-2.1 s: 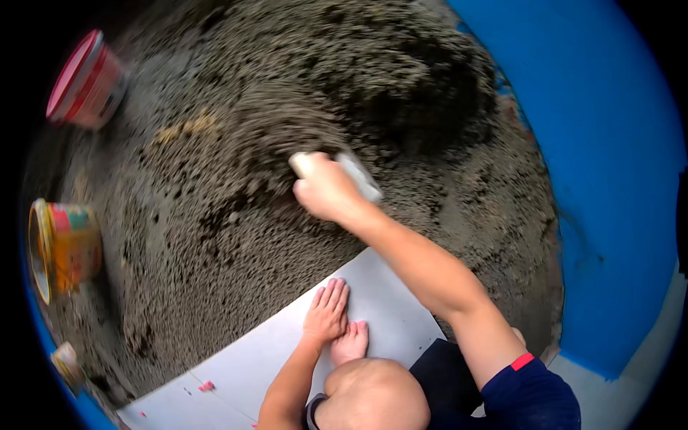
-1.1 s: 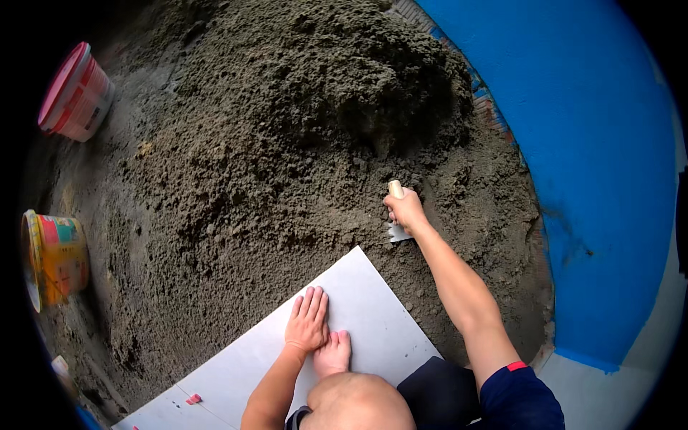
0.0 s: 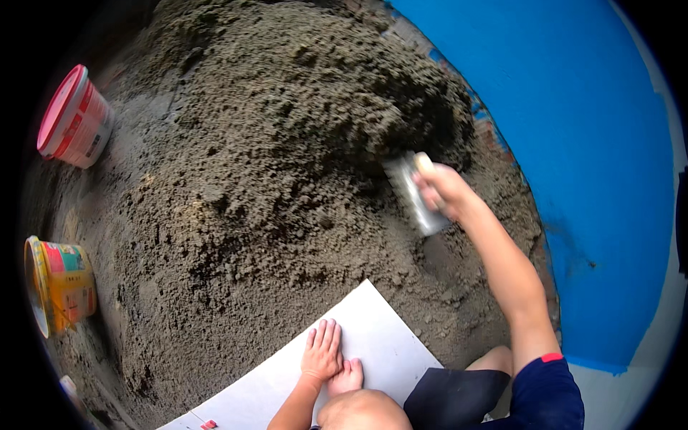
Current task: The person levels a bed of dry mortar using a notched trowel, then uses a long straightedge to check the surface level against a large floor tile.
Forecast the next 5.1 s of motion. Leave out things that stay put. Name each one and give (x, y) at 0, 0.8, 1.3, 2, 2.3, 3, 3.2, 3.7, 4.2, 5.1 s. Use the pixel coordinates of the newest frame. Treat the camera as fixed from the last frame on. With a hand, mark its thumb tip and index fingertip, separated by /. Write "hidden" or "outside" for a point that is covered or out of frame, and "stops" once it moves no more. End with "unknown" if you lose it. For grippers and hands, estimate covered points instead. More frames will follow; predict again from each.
notched steel trowel with wooden handle: (417, 193) (306, 163) (428, 210) (395, 177) (310, 153) (440, 241) (420, 213) (397, 197) (335, 139) (423, 174)
left hand: (338, 351)/(337, 327) (339, 346)/(336, 321) (337, 348)/(333, 325) (345, 343)/(343, 319) (344, 341)/(340, 318) (361, 323)/(365, 297) (365, 321)/(370, 297) (366, 316)/(372, 292) (363, 316)/(369, 289) (367, 319)/(372, 297)
right hand: (416, 176)/(423, 179) (276, 177)/(279, 164) (433, 218)/(435, 214) (379, 157)/(389, 168) (299, 163)/(313, 156) (446, 253)/(450, 251) (414, 195)/(416, 197) (389, 175)/(393, 178) (323, 172)/(314, 165) (417, 150)/(418, 154)

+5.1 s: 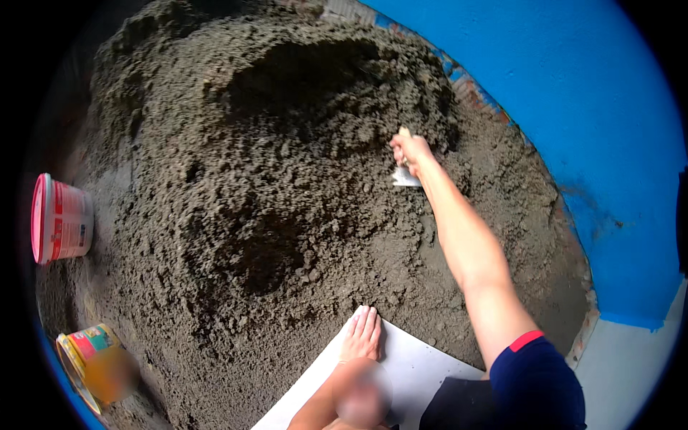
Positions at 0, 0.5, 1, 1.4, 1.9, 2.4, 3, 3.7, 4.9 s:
notched steel trowel with wooden handle: (405, 167) (330, 168) (397, 234) (369, 211) (352, 202) (330, 186) (400, 202) (258, 144) (396, 199)
right hand: (391, 140)/(394, 145) (327, 189)/(334, 199) (402, 255)/(404, 242) (353, 191)/(356, 190) (334, 201)/(344, 197) (326, 224)/(323, 213) (382, 180)/(385, 182) (258, 190)/(246, 171) (379, 179)/(383, 181)

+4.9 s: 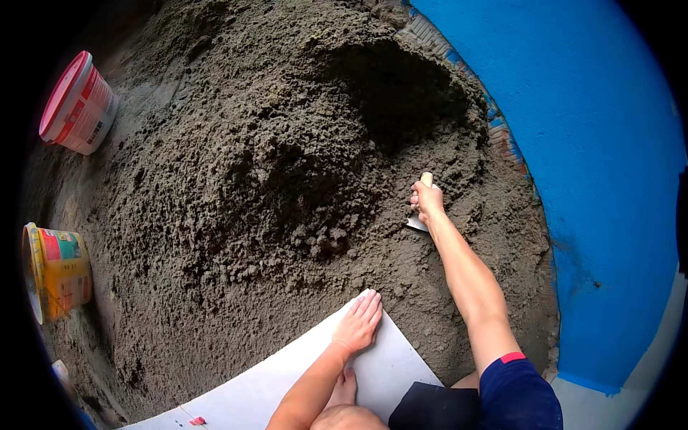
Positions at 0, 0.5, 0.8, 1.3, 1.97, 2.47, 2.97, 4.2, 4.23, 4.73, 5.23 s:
notched steel trowel with wooden handle: (421, 206) (432, 189) (468, 276) (452, 215) (466, 205) (424, 197) (454, 153) (440, 338) (442, 337) (511, 352) (502, 368)
left hand: (375, 325)/(379, 303) (370, 322)/(378, 299) (367, 326)/(373, 303) (371, 327)/(376, 305) (364, 324)/(372, 301) (365, 327)/(372, 305) (359, 327)/(366, 303) (357, 307)/(364, 288) (356, 306)/(362, 287) (353, 303)/(358, 285) (353, 300)/(355, 282)
right hand: (413, 185)/(416, 187) (422, 202)/(427, 193) (470, 277)/(472, 277) (447, 194)/(449, 197) (459, 208)/(461, 210) (416, 199)/(419, 196) (439, 182)/(436, 169) (427, 362)/(435, 352) (433, 357)/(439, 349) (499, 355)/(497, 358) (487, 370)/(490, 371)

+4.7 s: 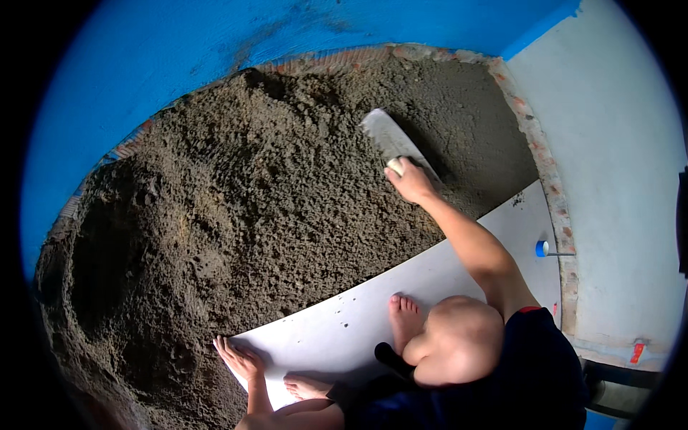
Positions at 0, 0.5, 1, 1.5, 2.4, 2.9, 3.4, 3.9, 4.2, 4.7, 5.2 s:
notched steel trowel with wooden handle: (396, 147) (424, 159) (311, 254) (452, 178) (517, 230) (518, 211) (483, 212) (402, 232) (337, 260) (347, 209) (308, 242)
left hand: (237, 347)/(224, 337) (234, 346)/(222, 337) (230, 344)/(220, 337) (228, 347)/(215, 338) (226, 346)/(214, 336) (224, 347)/(210, 339) (228, 349)/(213, 340) (237, 347)/(221, 339) (240, 346)/(222, 337) (325, 350)/(318, 329) (246, 335)/(231, 321)
right hand: (387, 171)/(398, 168) (413, 185)/(420, 177) (311, 277)/(320, 269) (440, 186)/(442, 193) (530, 226)/(524, 236) (531, 208)/(525, 220) (496, 206)/(494, 220) (421, 225)/(420, 244) (354, 250)/(356, 270) (358, 201)/(368, 208) (316, 248)/(325, 251)

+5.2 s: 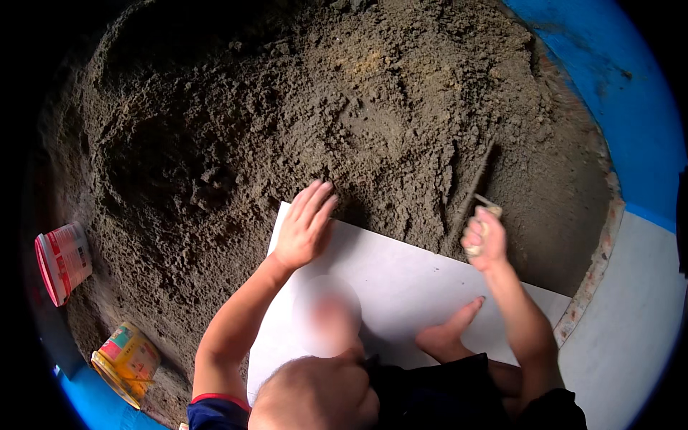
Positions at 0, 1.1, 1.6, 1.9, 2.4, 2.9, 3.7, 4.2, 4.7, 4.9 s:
notched steel trowel with wooden handle: (476, 199) (411, 142) (386, 117) (418, 186) (390, 180) (403, 127) (455, 157) (485, 176) (478, 129) (536, 134)
left hand: (330, 224)/(335, 199) (313, 237)/(309, 216) (313, 234)/(309, 214) (314, 235)/(308, 213) (316, 235)/(309, 207) (319, 233)/(311, 201) (316, 238)/(306, 209) (310, 233)/(302, 206) (291, 229)/(282, 205) (289, 230)/(281, 205)
right hand: (479, 210)/(482, 219) (384, 176)/(390, 157) (361, 132)/(369, 127) (406, 225)/(403, 204) (377, 224)/(373, 206) (396, 162)/(395, 151) (456, 198)/(450, 178) (467, 211)/(469, 196) (461, 152)/(465, 157) (522, 146)/(521, 153)

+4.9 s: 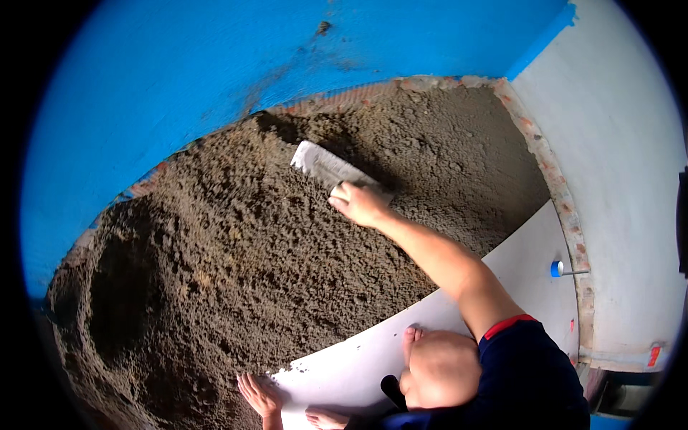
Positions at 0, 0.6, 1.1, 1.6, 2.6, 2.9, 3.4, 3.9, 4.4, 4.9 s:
notched steel trowel with wooden handle: (338, 175) (495, 172) (382, 143) (259, 214) (434, 124) (495, 141) (447, 132) (366, 134) (340, 152) (355, 156)
right hand: (333, 201)/(345, 200) (475, 176)/(485, 177) (358, 171)/(366, 165) (262, 257)/(267, 257) (425, 127)/(428, 135) (475, 144)/(486, 148) (426, 135)/(439, 141) (347, 160)/(351, 163) (345, 173)/(353, 176) (361, 168)/(364, 173)

